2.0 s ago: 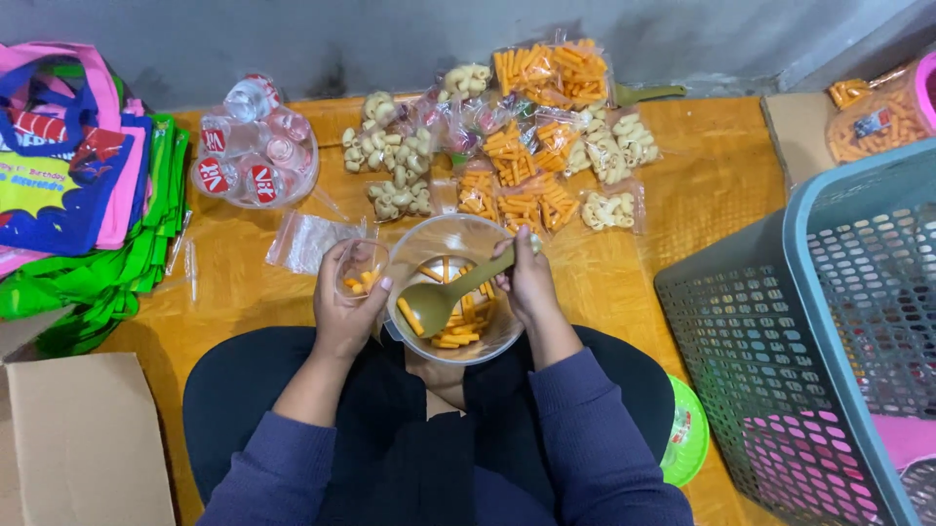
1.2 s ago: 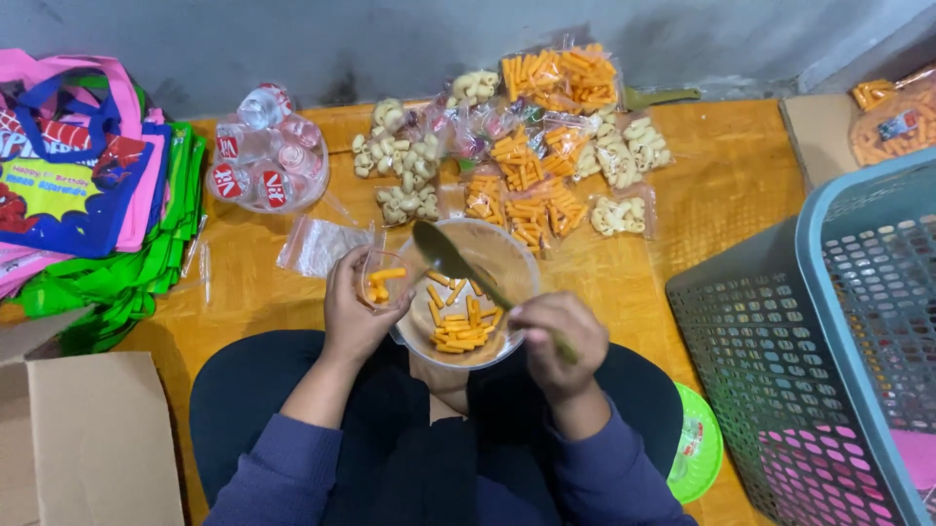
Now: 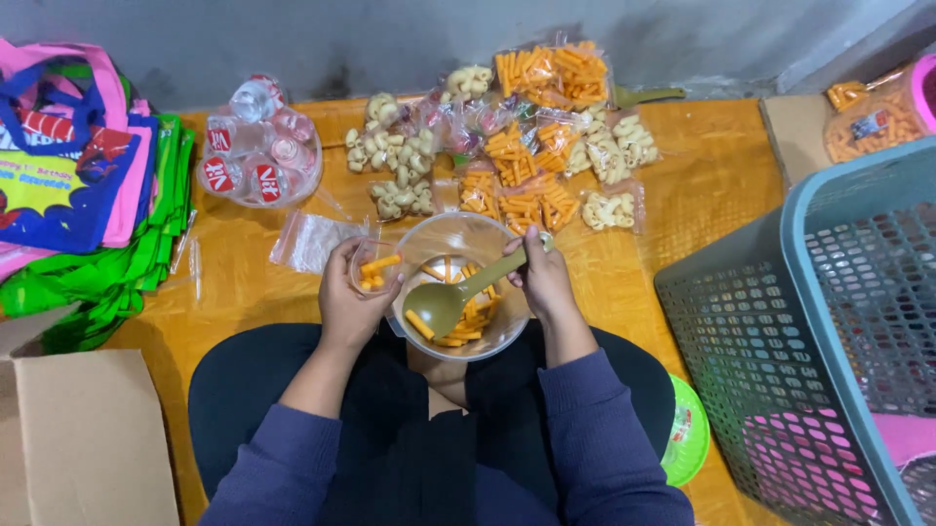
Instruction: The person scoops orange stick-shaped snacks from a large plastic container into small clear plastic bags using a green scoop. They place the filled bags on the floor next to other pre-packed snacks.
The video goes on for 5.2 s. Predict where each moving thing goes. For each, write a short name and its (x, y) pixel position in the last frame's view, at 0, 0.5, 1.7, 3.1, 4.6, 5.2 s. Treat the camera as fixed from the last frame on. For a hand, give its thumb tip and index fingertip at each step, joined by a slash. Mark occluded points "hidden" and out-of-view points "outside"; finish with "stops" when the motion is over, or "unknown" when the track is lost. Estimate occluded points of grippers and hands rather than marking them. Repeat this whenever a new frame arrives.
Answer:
olive green plastic scoop: (462, 291) (495, 259) (456, 294) (457, 267) (468, 264) (451, 300)
left hand: (404, 279)/(360, 242) (409, 291)/(365, 246) (389, 271)/(347, 238) (382, 262)/(385, 257) (396, 277)/(364, 245) (403, 276)/(367, 242)
right hand: (532, 226)/(506, 249) (576, 271)/(539, 273) (509, 235)/(489, 256) (465, 266)/(460, 258) (487, 253)/(483, 253) (483, 241)/(469, 268)

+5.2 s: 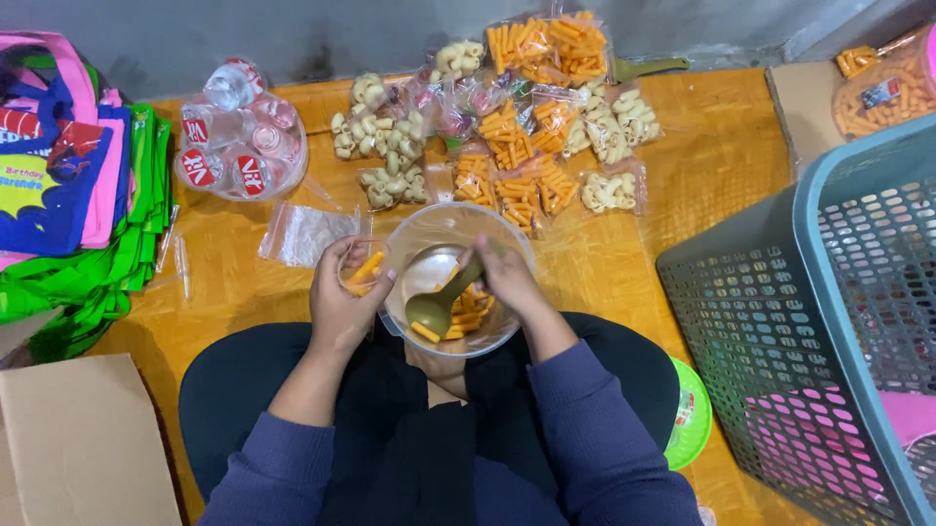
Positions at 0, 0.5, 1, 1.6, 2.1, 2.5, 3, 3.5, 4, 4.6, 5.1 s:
olive green plastic scoop: (448, 295) (463, 278) (466, 262) (460, 275) (438, 297) (463, 281) (492, 253) (435, 297) (467, 256) (440, 289) (449, 295)
right hand: (480, 233)/(465, 261) (567, 212)/(515, 245) (566, 268)/(517, 276) (471, 258)/(470, 261) (448, 270)/(447, 274) (536, 218)/(506, 244) (512, 238)/(507, 241) (432, 284)/(435, 280) (486, 237)/(485, 238) (443, 296)/(439, 287) (465, 249)/(468, 263)

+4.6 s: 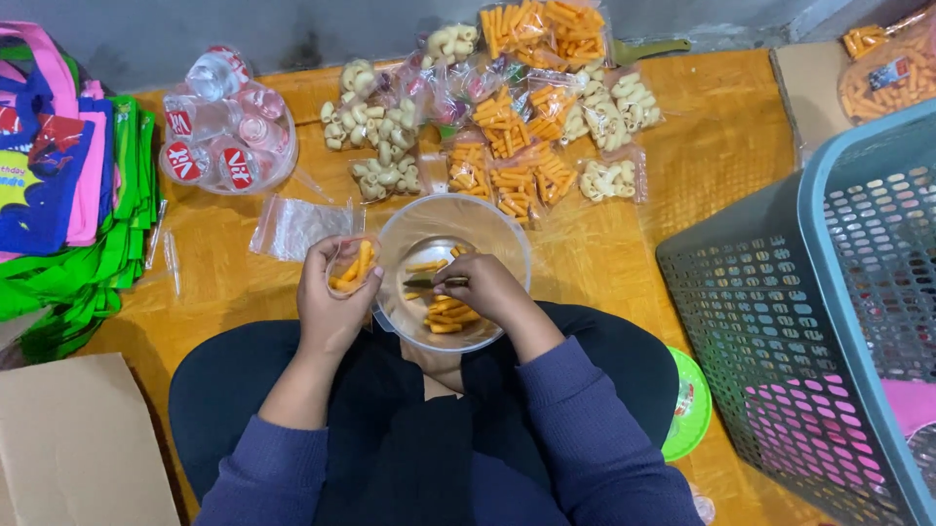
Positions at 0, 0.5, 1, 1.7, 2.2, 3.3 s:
olive green plastic scoop: (434, 283) (444, 290) (463, 272) (481, 231) (457, 283) (494, 252)
left hand: (383, 272)/(345, 240) (382, 270)/(343, 239) (382, 271)/(343, 240) (378, 262)/(357, 244) (376, 257)/(365, 249) (389, 279)/(354, 246)
right hand: (437, 291)/(433, 281) (459, 242)/(463, 256) (533, 204)/(506, 229) (500, 247)/(497, 249) (451, 294)/(452, 283) (581, 195)/(548, 223)

